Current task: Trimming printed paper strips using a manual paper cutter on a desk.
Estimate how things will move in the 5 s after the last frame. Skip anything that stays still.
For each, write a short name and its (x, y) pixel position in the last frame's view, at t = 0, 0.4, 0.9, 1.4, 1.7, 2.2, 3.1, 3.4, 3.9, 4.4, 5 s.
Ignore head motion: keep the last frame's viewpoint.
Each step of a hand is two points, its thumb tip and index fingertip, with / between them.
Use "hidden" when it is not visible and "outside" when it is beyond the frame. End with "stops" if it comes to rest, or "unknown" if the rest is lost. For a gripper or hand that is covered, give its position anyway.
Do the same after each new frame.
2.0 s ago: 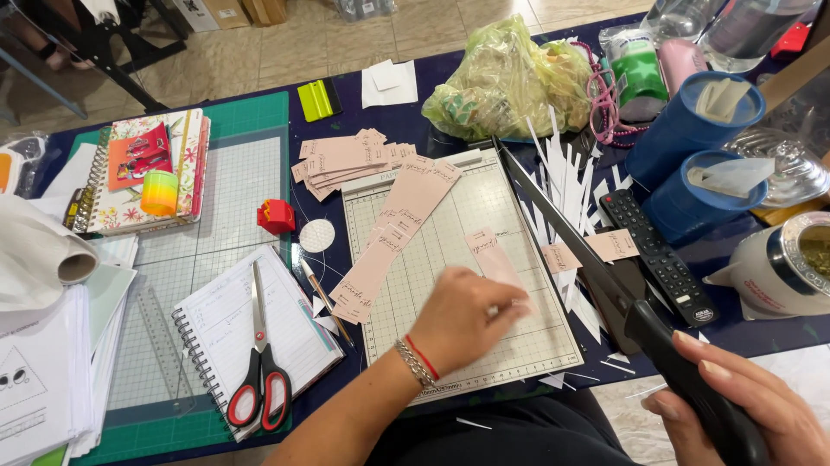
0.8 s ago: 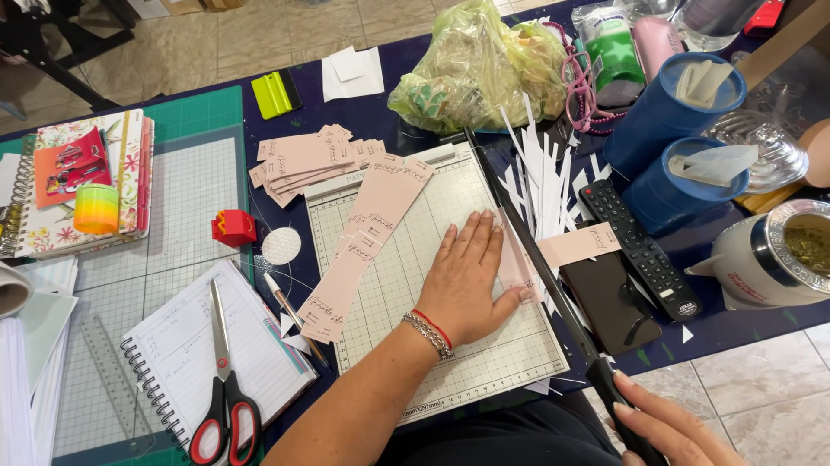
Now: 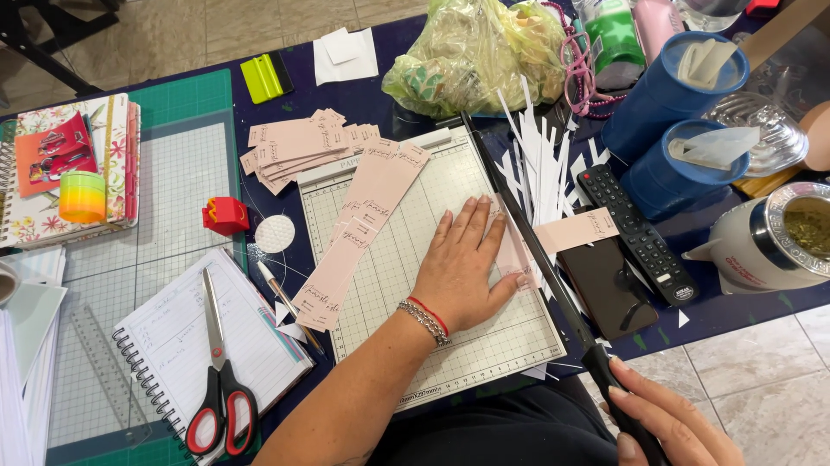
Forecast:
short pink printed card: (512, 251) (513, 250) (514, 250) (514, 250) (513, 252) (513, 250) (509, 319) (477, 326) (340, 307) (446, 238) (291, 110)
short pink printed card: (576, 230) (576, 230) (576, 230) (576, 230) (576, 230) (576, 230) (573, 238) (599, 231) (548, 251) (475, 256) (295, 112)
left hand: (525, 274)/(503, 212) (522, 275)/(502, 212) (524, 275)/(503, 212) (525, 274)/(502, 212) (525, 276)/(503, 213) (526, 276)/(504, 213) (511, 393)/(517, 356) (467, 376)/(470, 360) (346, 345)/(347, 323) (458, 313)/(453, 299) (265, 144)/(274, 132)
right hand: (623, 425)/(609, 391) (626, 424)/(608, 389) (627, 423)/(612, 388) (627, 424)/(611, 387) (616, 417)/(603, 385) (596, 411)/(591, 386) (601, 250)/(590, 219) (618, 246)/(612, 227) (566, 271)/(562, 256) (475, 298)/(466, 250) (455, 286)/(446, 219)

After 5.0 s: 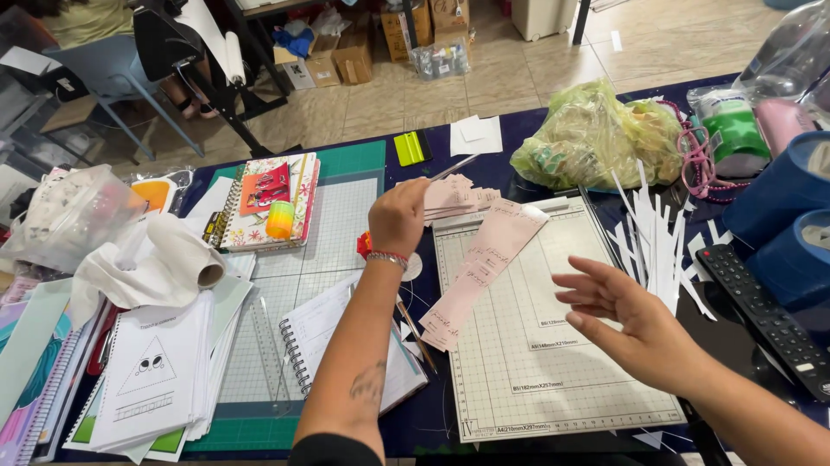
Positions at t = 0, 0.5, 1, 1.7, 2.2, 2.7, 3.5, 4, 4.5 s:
black paper cutter blade arm: (652, 339) (668, 333) (684, 352) (759, 308) (767, 299) (775, 307) (729, 348) (701, 349) (696, 351)
short pink printed card: (447, 170) (446, 188) stops
pink printed paper strip: (485, 268) (485, 268) (487, 251) (612, 320) (584, 326) (570, 338) (614, 309) (636, 278) (637, 273)
left hand: (420, 193)/(430, 185) (467, 307)/(436, 287) (439, 283)/(440, 277) (587, 321)/(585, 301) (741, 463)/(778, 453) (734, 369)/(718, 359) (618, 377)/(589, 313) (654, 347)/(621, 285) (658, 345)/(624, 282)
right hand: (575, 319)/(570, 263) (674, 370)/(668, 322) outside/(716, 394) outside outside (828, 401)/outside outside/(788, 421) outside/(741, 407) outside/(734, 414)

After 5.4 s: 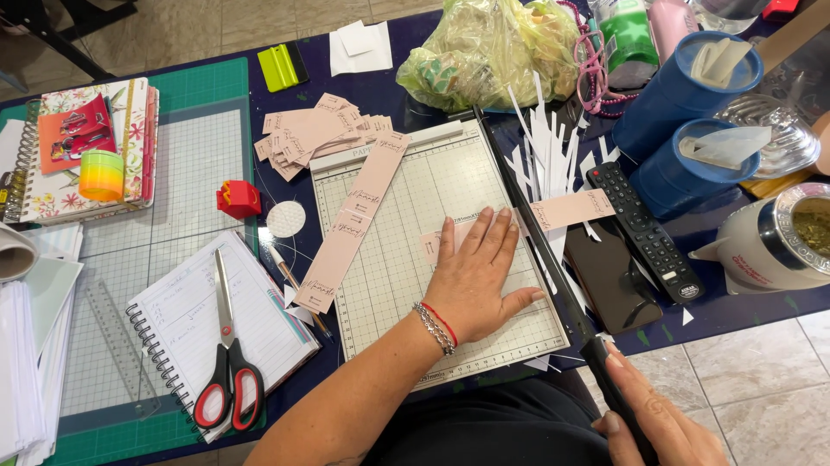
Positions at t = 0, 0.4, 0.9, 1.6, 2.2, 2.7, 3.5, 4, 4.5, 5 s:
black paper cutter blade arm: (572, 304) (578, 306) (572, 305) (591, 313) (616, 284) (623, 272) (586, 298) (579, 299) stops
pink printed paper strip: (519, 223) (523, 224) (521, 224) (477, 255) (518, 273) (512, 265) (517, 233) stops
left hand: (545, 291)/(516, 223) (543, 291)/(518, 222) (543, 290)/(517, 221) (537, 309)/(529, 269) (515, 219)/(507, 184) (515, 268)/(506, 243) (533, 261)/(506, 199) stops
right hand: (623, 411)/(608, 359) (624, 407)/(621, 358) (619, 407)/(608, 364) (632, 416)/(637, 372) (654, 382)/(712, 346) (672, 374)/(720, 334) (623, 429)/(623, 371) (620, 419)/(616, 380) (623, 412)/(613, 379) (624, 411)/(613, 378)

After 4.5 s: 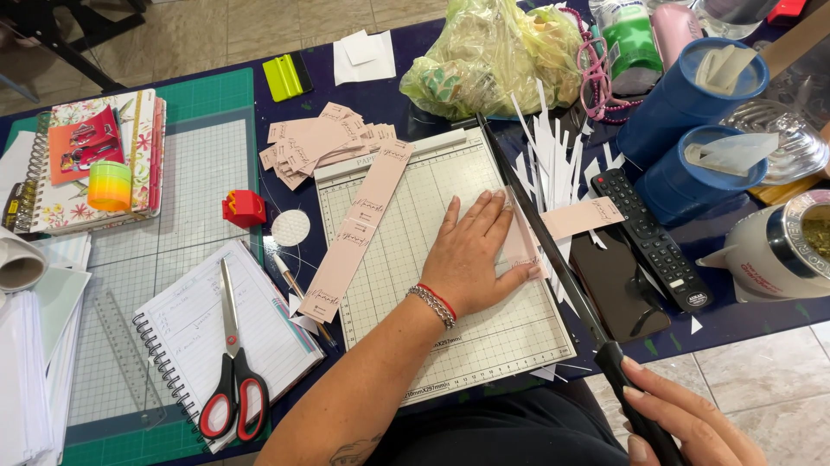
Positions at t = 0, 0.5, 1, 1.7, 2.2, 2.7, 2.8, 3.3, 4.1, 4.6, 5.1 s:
black paper cutter blade arm: (585, 311) (585, 311) (586, 311) (587, 310) (587, 319) (569, 312) (567, 317) (567, 317) (567, 317) (568, 319) (618, 312)
pink printed paper strip: (521, 241) (520, 241) (519, 241) (520, 240) (523, 243) (525, 243) (525, 244) (524, 241) (458, 268) (458, 291) (459, 293)
short pink printed card: (581, 216) (581, 216) (581, 216) (581, 216) (581, 216) (581, 216) (581, 216) (581, 216) (610, 205) (607, 212) (607, 212)
left hand: (538, 267)/(512, 203) (538, 267)/(512, 204) (538, 267)/(512, 204) (538, 267)/(513, 204) (541, 270)/(511, 206) (542, 271)/(514, 210) (543, 271)/(515, 210) (490, 232)/(486, 173) (487, 328)/(442, 262) (500, 365)/(452, 295) (456, 328)/(477, 285)
right hand: (634, 426)/(624, 392) (635, 424)/(624, 391) (640, 424)/(625, 390) (639, 423)/(626, 386) (604, 430)/(621, 365) (603, 415)/(599, 366) (599, 414)/(595, 365) (616, 345)/(616, 302) (599, 241)/(618, 214) (589, 441)/(595, 337) outside/(698, 380)

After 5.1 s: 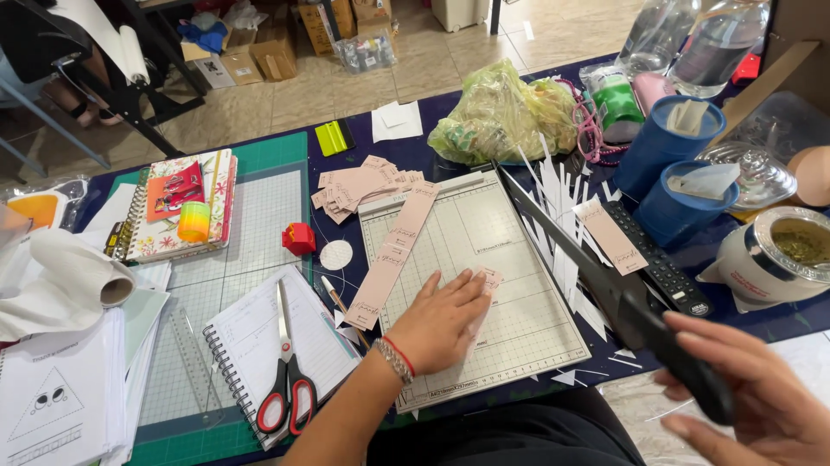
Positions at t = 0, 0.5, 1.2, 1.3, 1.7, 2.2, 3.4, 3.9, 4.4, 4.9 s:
black paper cutter blade arm: (612, 295) (630, 246) (623, 239) (624, 238) (620, 241) (598, 290) (587, 303) (588, 306) (586, 304) (582, 309)
pink printed paper strip: (481, 298) (509, 288) (500, 277) (500, 277) (502, 276) (530, 254) stops
left hand: (480, 326)/(496, 292) (540, 237)/(534, 228) (589, 346)/(616, 346) (599, 356)/(595, 359) (516, 306)/(510, 247) (544, 281)/(521, 228) stops
right hand: (668, 429)/(680, 341) (698, 311)/(724, 250) (687, 303)/(711, 246) (688, 304)/(712, 246) (672, 314)/(697, 262) (633, 353)/(641, 347) (622, 371)/(620, 367) (624, 372)/(621, 368) (624, 373)/(618, 367) (616, 376)/(609, 373)

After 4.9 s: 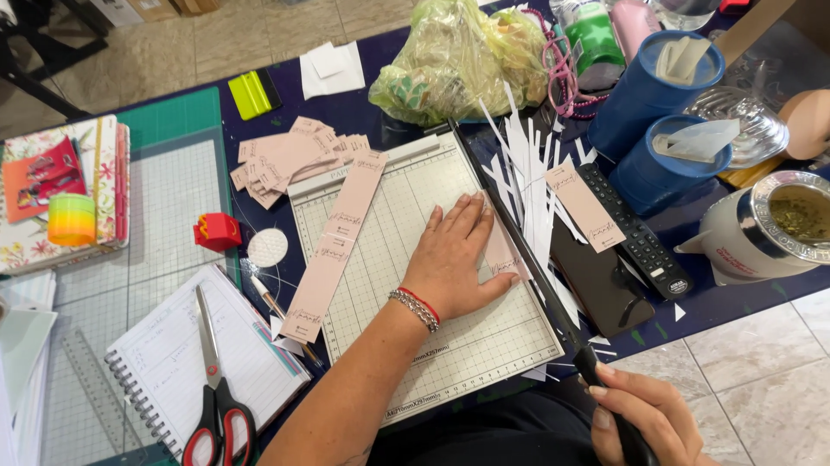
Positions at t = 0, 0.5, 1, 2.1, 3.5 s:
black paper cutter blade arm: (560, 313) (550, 311) (571, 308) (610, 271) (634, 258)
left hand: (518, 274)/(492, 208) (518, 278)/(492, 210) (518, 267)/(491, 203) (498, 227)/(481, 191) (536, 255)/(542, 255)
right hand: (600, 397)/(593, 393) (594, 398)/(595, 394) (610, 391)/(610, 380) (671, 329)/(678, 297) (684, 283)/(681, 254)

